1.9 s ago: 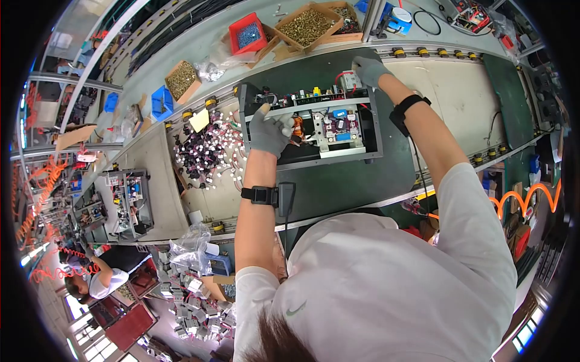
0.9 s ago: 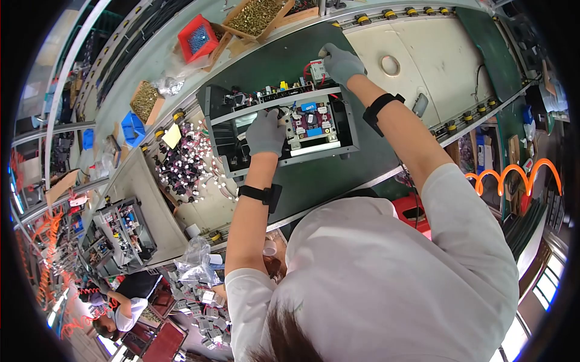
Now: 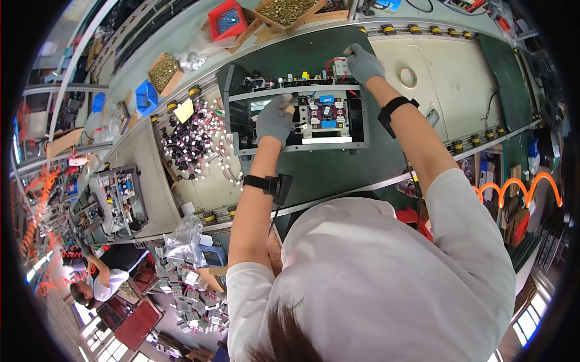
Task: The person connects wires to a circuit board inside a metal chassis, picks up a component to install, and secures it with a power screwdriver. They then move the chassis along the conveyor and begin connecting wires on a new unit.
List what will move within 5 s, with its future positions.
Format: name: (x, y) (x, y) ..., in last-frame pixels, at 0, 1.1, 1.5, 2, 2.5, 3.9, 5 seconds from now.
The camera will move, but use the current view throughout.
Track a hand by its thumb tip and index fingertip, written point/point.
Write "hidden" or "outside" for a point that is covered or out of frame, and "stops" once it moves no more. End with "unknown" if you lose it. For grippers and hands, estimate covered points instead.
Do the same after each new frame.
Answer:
red pneumatic screwdriver: hidden (409, 189) (411, 190) (411, 189) (411, 189) (352, 168) (377, 164)
left hand: (290, 110)/(286, 100) (241, 178)/(240, 169) (246, 183)/(245, 173) (244, 180)/(244, 175) (245, 180)/(245, 170) (269, 186)/(283, 182) (278, 152)/(276, 139)
right hand: (352, 57)/(350, 54) (415, 208)/(423, 205) (407, 192)/(429, 187) (408, 187)/(432, 204) (401, 188)/(413, 184) (432, 162)/(362, 135) (439, 170)/(390, 124)

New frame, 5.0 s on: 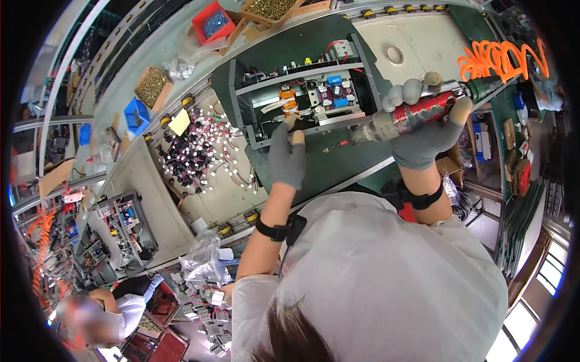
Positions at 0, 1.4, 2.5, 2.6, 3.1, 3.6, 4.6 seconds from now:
red pneumatic screwdriver: (419, 112) (410, 73) (336, 56) (336, 55) (326, 51) (327, 54) (347, 56)
left hand: (304, 131)/(298, 121) (299, 96)/(303, 85) (302, 93)/(301, 88) (302, 94)/(301, 88) (301, 93)/(300, 88) (307, 97)/(300, 89) (285, 104)/(284, 93)
right hand: (471, 104)/(428, 71) (443, 55)/(415, 42) (325, 47)/(322, 35) (322, 47)/(320, 34) (311, 45)/(310, 33) (313, 52)/(310, 39) (366, 33)/(340, 24)

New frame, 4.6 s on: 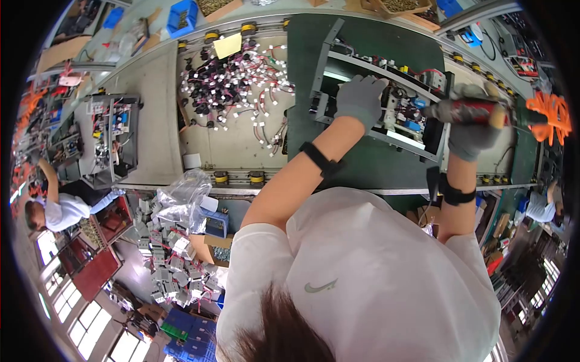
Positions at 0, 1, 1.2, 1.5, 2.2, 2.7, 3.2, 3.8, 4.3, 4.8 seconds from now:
red pneumatic screwdriver: (471, 111) (492, 174) (493, 169) (487, 160) (488, 172) (501, 187) (494, 207) (502, 208) (505, 167) (493, 139)
left hand: (372, 96)/(377, 86) outside (399, 5)/(396, 0) (394, 10)/(396, 7) outside (395, 150)/(399, 144) (403, 186)/(408, 178) (415, 180)/(415, 174) (403, 115)/(399, 106) (388, 105)/(387, 100)
right hand: (500, 113)/(486, 86) (507, 168)/(502, 158) (504, 165)/(501, 158) (496, 156)/(493, 150) (500, 168)/(497, 159) (521, 186)/(518, 169) (515, 210)/(517, 186) (518, 210)/(520, 187) (524, 168)/(524, 149) (506, 134)/(504, 117)

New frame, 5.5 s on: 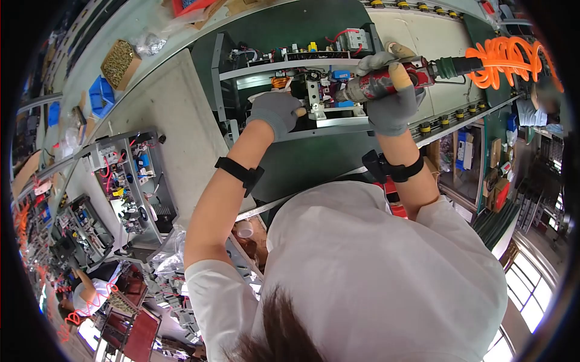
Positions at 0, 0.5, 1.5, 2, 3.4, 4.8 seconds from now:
red pneumatic screwdriver: (388, 81) (381, 88) (369, 94) (409, 97) (463, 135) (451, 95)
left hand: (293, 112)/(294, 110) (304, 109)/(301, 108) (306, 108)/(310, 104) (298, 101)/(304, 95) (340, 100)/(346, 117) (339, 82)/(323, 81)
right hand: (394, 68)/(393, 50) (377, 78)/(383, 59) (340, 100)/(349, 79) (399, 91)/(404, 66) (481, 142)/(481, 109) (468, 90)/(462, 69)

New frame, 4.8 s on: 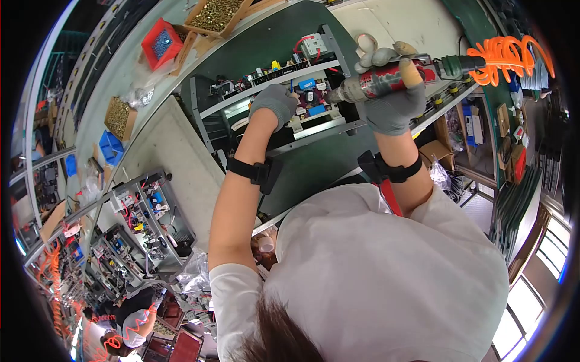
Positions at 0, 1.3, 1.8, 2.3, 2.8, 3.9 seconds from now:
red pneumatic screwdriver: (391, 80) (340, 79) (336, 77) (322, 84) (315, 78) (399, 81)
left hand: (297, 98)/(285, 100) (283, 94)/(277, 93) (288, 104)/(277, 108) (299, 92)/(280, 77) (282, 71)/(278, 68) (307, 109)/(311, 104)
right hand: (412, 65)/(397, 45) (311, 85)/(317, 60) (310, 86)/(311, 60) (288, 101)/(288, 81) (285, 97)/(285, 77) (432, 70)/(412, 43)

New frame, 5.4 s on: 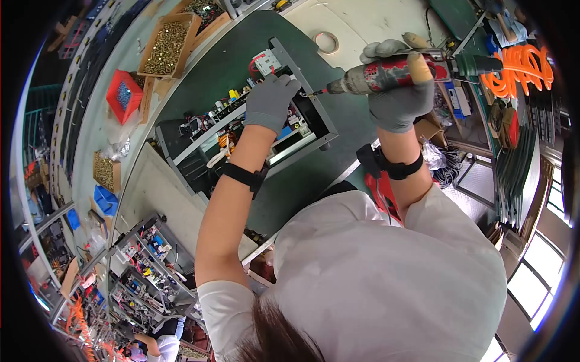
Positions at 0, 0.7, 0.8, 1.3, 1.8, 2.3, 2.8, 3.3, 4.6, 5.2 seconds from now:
open gray metal chassis with circuit boards: (246, 122) (246, 122) (246, 122) (246, 122) (246, 122) (246, 122) (246, 122) (245, 128) (312, 83) (423, 61)
red pneumatic screwdriver: (399, 73) (347, 80) (344, 85) (329, 103) (314, 100) (305, 103) (327, 45) (294, 38) (386, 172) (337, 177)
left hand: (288, 95)/(295, 87) (281, 100)/(288, 96) (280, 99)/(288, 96) (273, 93)/(284, 84) (279, 93)/(299, 67) (283, 89)/(298, 65) (177, 145)/(160, 139) (187, 167)/(185, 160) (294, 154)/(259, 118) (222, 248)/(204, 242)
right hand: (416, 60)/(397, 37) (333, 75)/(336, 53) (327, 82)/(331, 59) (302, 107)/(308, 79) (287, 103)/(290, 79) (281, 108)/(280, 86) (299, 32)/(305, 28) (281, 61)/(283, 43) (369, 183)/(376, 171) (327, 187)/(328, 175)

